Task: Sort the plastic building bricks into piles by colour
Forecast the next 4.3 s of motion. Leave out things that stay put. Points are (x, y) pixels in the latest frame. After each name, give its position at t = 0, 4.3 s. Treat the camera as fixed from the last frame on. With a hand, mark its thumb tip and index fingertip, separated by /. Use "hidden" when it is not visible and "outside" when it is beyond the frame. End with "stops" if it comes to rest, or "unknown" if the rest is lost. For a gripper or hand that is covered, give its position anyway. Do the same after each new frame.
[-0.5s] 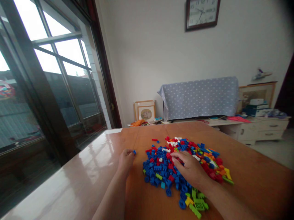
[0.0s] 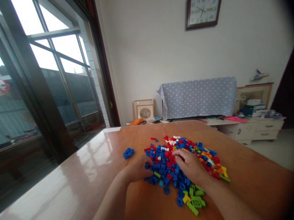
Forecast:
left hand: (149, 173)/(152, 166) (134, 157)/(135, 155)

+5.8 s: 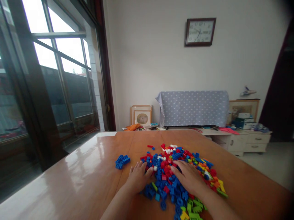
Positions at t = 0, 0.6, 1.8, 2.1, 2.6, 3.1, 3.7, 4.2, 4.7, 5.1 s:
blue building brick: hidden hidden hidden hidden hidden (177, 167) (164, 169) (140, 162) hidden hidden
left hand: (152, 170)/(150, 165) (158, 173)/(156, 162) (166, 189)/(167, 177) (165, 188)/(167, 176) (165, 187)/(166, 173) (165, 187)/(166, 169) (164, 177)/(169, 163) (141, 166)/(142, 162) unknown
right hand: (173, 168)/(173, 163) (165, 184)/(162, 171) (182, 167)/(178, 162) (182, 168)/(176, 163) (177, 166)/(174, 163) (178, 170)/(172, 163) (169, 170)/(165, 167) (174, 166)/(171, 161) (174, 166)/(172, 164) (174, 167)/(170, 164)

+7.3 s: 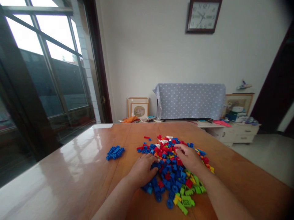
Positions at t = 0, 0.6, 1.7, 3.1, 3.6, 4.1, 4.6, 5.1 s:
left hand: (156, 170)/(159, 164) (152, 163)/(156, 158) (154, 165)/(158, 162) (159, 164)/(162, 158) (155, 156)/(154, 160) (160, 159)/(161, 162) (139, 153)/(140, 153) unknown
right hand: (176, 150)/(173, 147) (175, 165)/(170, 156) (176, 155)/(174, 155) (164, 158)/(161, 157) (173, 152)/(169, 149) (163, 162)/(159, 156) (172, 152)/(171, 146) (143, 206)/(135, 189)

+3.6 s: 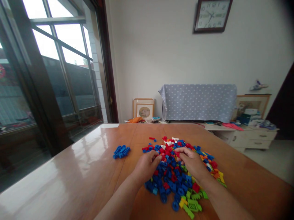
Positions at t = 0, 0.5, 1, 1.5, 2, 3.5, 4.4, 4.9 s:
left hand: (161, 157)/(160, 161) (166, 159)/(166, 163) (144, 153)/(146, 153) unknown
right hand: (179, 154)/(174, 151) (169, 163)/(165, 157) (178, 153)/(177, 148) (149, 205)/(141, 188) (164, 168)/(161, 163) (171, 160)/(167, 155) (180, 159)/(175, 158) (179, 159)/(175, 159)

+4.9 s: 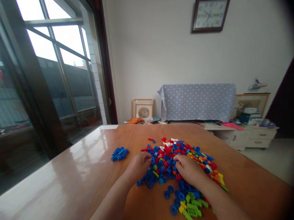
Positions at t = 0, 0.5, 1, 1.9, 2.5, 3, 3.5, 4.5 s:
left hand: (150, 161)/(153, 160) (147, 160)/(150, 161) (146, 164)/(149, 162) (144, 169)/(150, 165) (143, 172)/(147, 166) (141, 170)/(144, 169) (142, 172)/(146, 167) (145, 172)/(148, 167)
right hand: (178, 162)/(174, 162) (179, 159)/(173, 156) (176, 160)/(170, 158) (168, 172)/(162, 173) (166, 172)/(163, 175) (166, 173)/(162, 176) (166, 173)/(162, 176) (167, 169)/(163, 171)

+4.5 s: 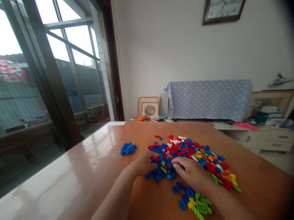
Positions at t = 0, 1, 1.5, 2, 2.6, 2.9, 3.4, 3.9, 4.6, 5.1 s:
blue building brick: hidden hidden hidden hidden hidden hidden hidden hidden (176, 167) (175, 157)
left hand: (153, 166)/(156, 162) (157, 165)/(161, 160) (159, 167)/(167, 161) (158, 166)/(164, 163) (160, 167)/(166, 164) (160, 167)/(166, 164) (160, 164)/(165, 163) (161, 167)/(167, 165) (161, 165)/(167, 164) (172, 169)/(174, 156)
right hand: (176, 164)/(172, 166) (187, 157)/(184, 153) (172, 175)/(167, 164) (184, 157)/(181, 153) (194, 156)/(190, 154) (184, 158)/(177, 153) (189, 157)/(185, 157) (183, 164)/(179, 160) (180, 171)/(177, 167) (175, 160)/(176, 157)

